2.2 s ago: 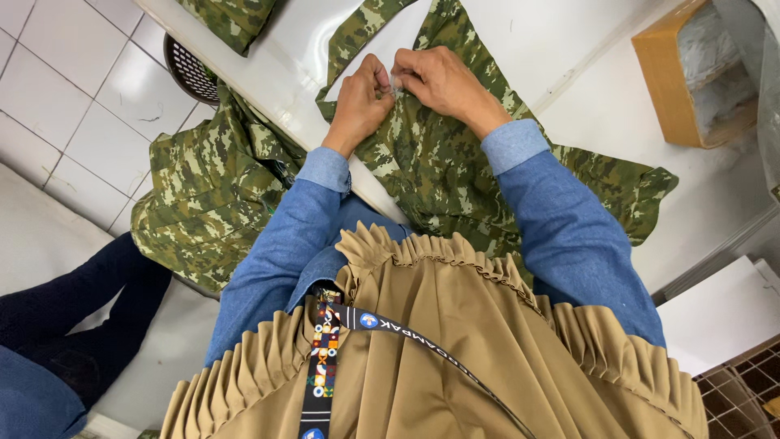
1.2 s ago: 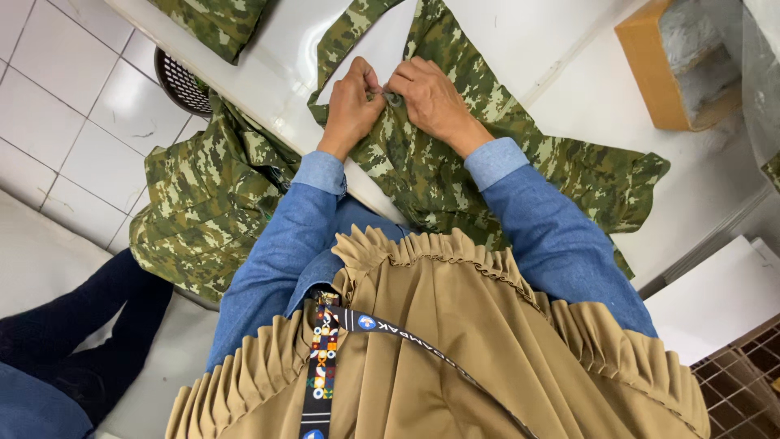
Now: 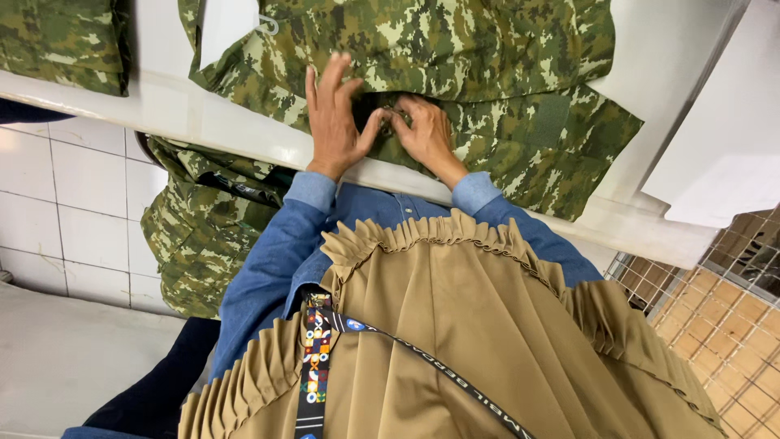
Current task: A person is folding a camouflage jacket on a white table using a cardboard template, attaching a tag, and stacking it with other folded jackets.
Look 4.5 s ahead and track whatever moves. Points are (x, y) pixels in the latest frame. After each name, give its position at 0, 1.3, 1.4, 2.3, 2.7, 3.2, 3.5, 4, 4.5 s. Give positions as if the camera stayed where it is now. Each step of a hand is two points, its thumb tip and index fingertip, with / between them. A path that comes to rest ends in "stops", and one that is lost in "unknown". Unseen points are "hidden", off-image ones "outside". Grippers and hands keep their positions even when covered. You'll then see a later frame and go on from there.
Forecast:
camouflage jacket: (420, 85) (441, 82) (439, 81) (444, 76) (470, 89) (494, 84) (504, 88) (509, 90) (431, 51)
left hand: (381, 110)/(364, 87) (374, 106)/(395, 85) (374, 106)/(395, 85) (401, 99)/(402, 68) outside outside outside outside/(640, 13) (413, 114)/(409, 75)

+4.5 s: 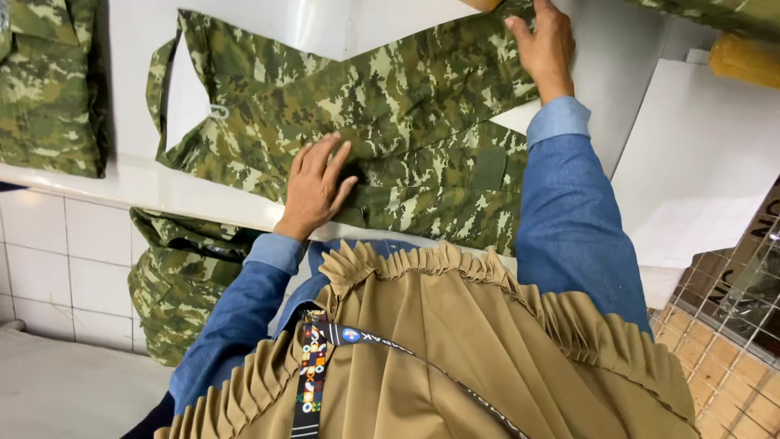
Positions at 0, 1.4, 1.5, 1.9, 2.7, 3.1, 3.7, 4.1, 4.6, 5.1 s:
camouflage jacket: (366, 128) (363, 143) (366, 152) (363, 143) (352, 149) (341, 143) (339, 142) (347, 134) (360, 132) (368, 131)
left hand: (355, 183)/(346, 150) (285, 139)/(293, 128) (286, 142)/(274, 135) (428, 239)/(425, 200) (308, 185)/(316, 168) (308, 160)/(309, 156) (301, 162)/(310, 154) (317, 153)/(313, 153) (338, 151)/(343, 144) (354, 162)/(337, 148)
right hand: (504, 18)/outside (512, 192)/(517, 206) (508, 192)/(513, 202) (485, 183)/(497, 182) (327, 189)/(334, 174) (329, 165)/(340, 166) (349, 179)/(360, 164) (361, 174)/(367, 172) (355, 187)/(355, 151) (356, 179)/(387, 116)

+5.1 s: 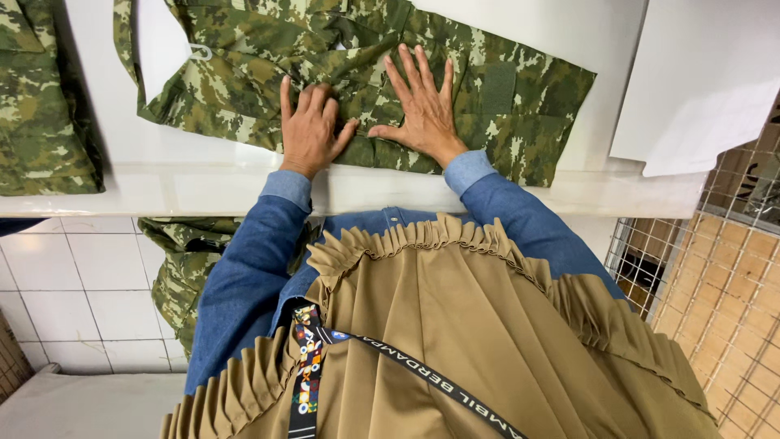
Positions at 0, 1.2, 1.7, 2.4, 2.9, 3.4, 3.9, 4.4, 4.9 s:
camouflage jacket: (366, 85) (243, 81) (221, 76) (306, 116) (308, 126) (303, 99) (297, 96) (326, 102) (334, 106)
left hand: (357, 122)/(336, 112) (342, 147)/(337, 119) (328, 144)/(323, 115) (306, 201)/(316, 201) (225, 100)/(232, 111) (216, 55)/(213, 95) (319, 112)/(274, 86) (347, 126)/(307, 95) (296, 87)/(276, 78)
right hand: (363, 139)/(383, 64) (59, 70)/(39, 16) outside (414, 128)/(425, 149) (306, 32)/(323, 19) (288, 85)/(275, 25) (276, 75)/(256, 43) (335, 116)/(328, 64) (290, 75)/(266, 35)

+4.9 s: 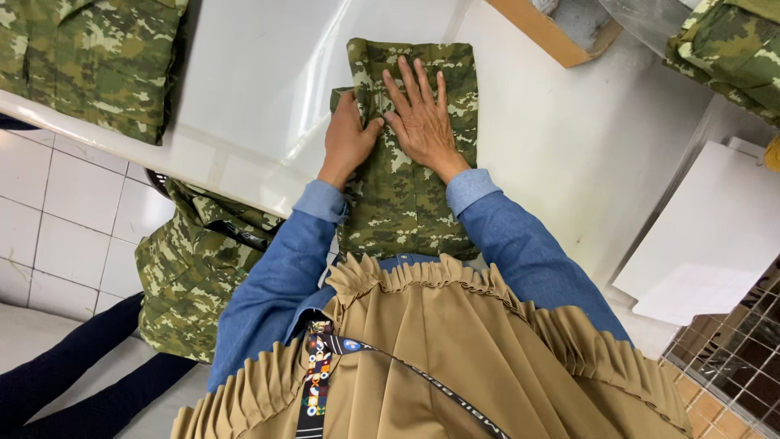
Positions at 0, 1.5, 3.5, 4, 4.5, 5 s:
camouflage jacket: (409, 152) (420, 163) (426, 170) (423, 173) (420, 169) (412, 174)
left hand: (383, 123)/(367, 108) (374, 83)/(363, 92) (372, 100)/(367, 109) (374, 94)/(369, 105) stops
right hand: (386, 114)/(383, 75) (428, 91)/(466, 119) unknown

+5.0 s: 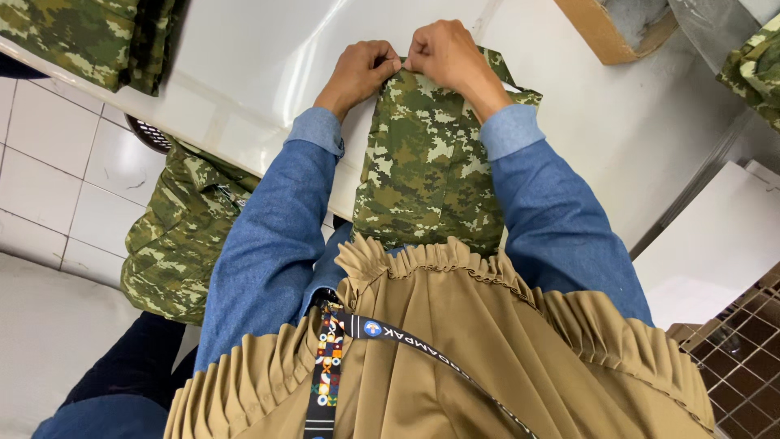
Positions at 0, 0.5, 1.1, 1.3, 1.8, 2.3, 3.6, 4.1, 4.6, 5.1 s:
camouflage jacket: (433, 159) (431, 157) (441, 159) (452, 156) (462, 161) (465, 166) (451, 163) stops
left hand: (408, 65)/(401, 74) (408, 68)/(405, 72) (407, 61)/(401, 70) (401, 58)/(396, 63) (509, 95)/(518, 81) (517, 116)/(507, 93) (513, 92)/(500, 84) (510, 93)/(503, 84) (507, 94)/(499, 83) (515, 86)/(506, 79)
right hand: (405, 64)/(410, 70) (404, 60)/(400, 60) (410, 70)/(410, 69) (447, 70)/(444, 43) (516, 95)/(522, 91) (520, 108)/(518, 102) (563, 40)/(560, 44) (519, 85)/(513, 90) (520, 77)/(509, 84) (504, 78)/(510, 88)

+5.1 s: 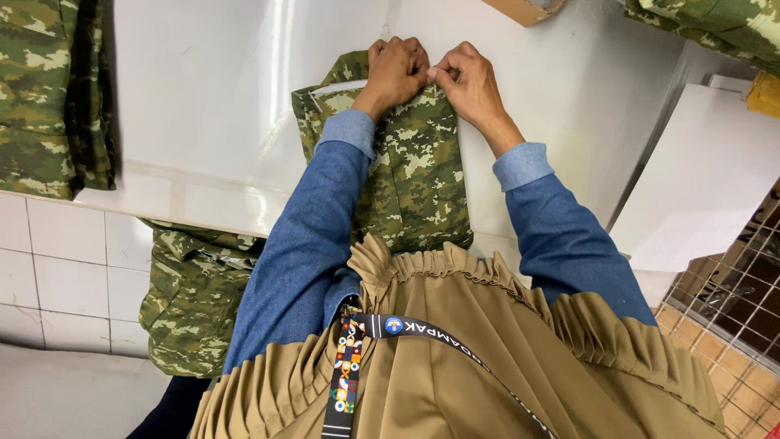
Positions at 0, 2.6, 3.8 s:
camouflage jacket: (402, 165) outside hidden
camouflage jacket: (193, 299) (193, 299) (203, 332)
left hand: (442, 74)/(431, 69) (605, 150)/(612, 120) (162, 271)/(122, 236)
right hand: (425, 71)/(435, 78) outside outside

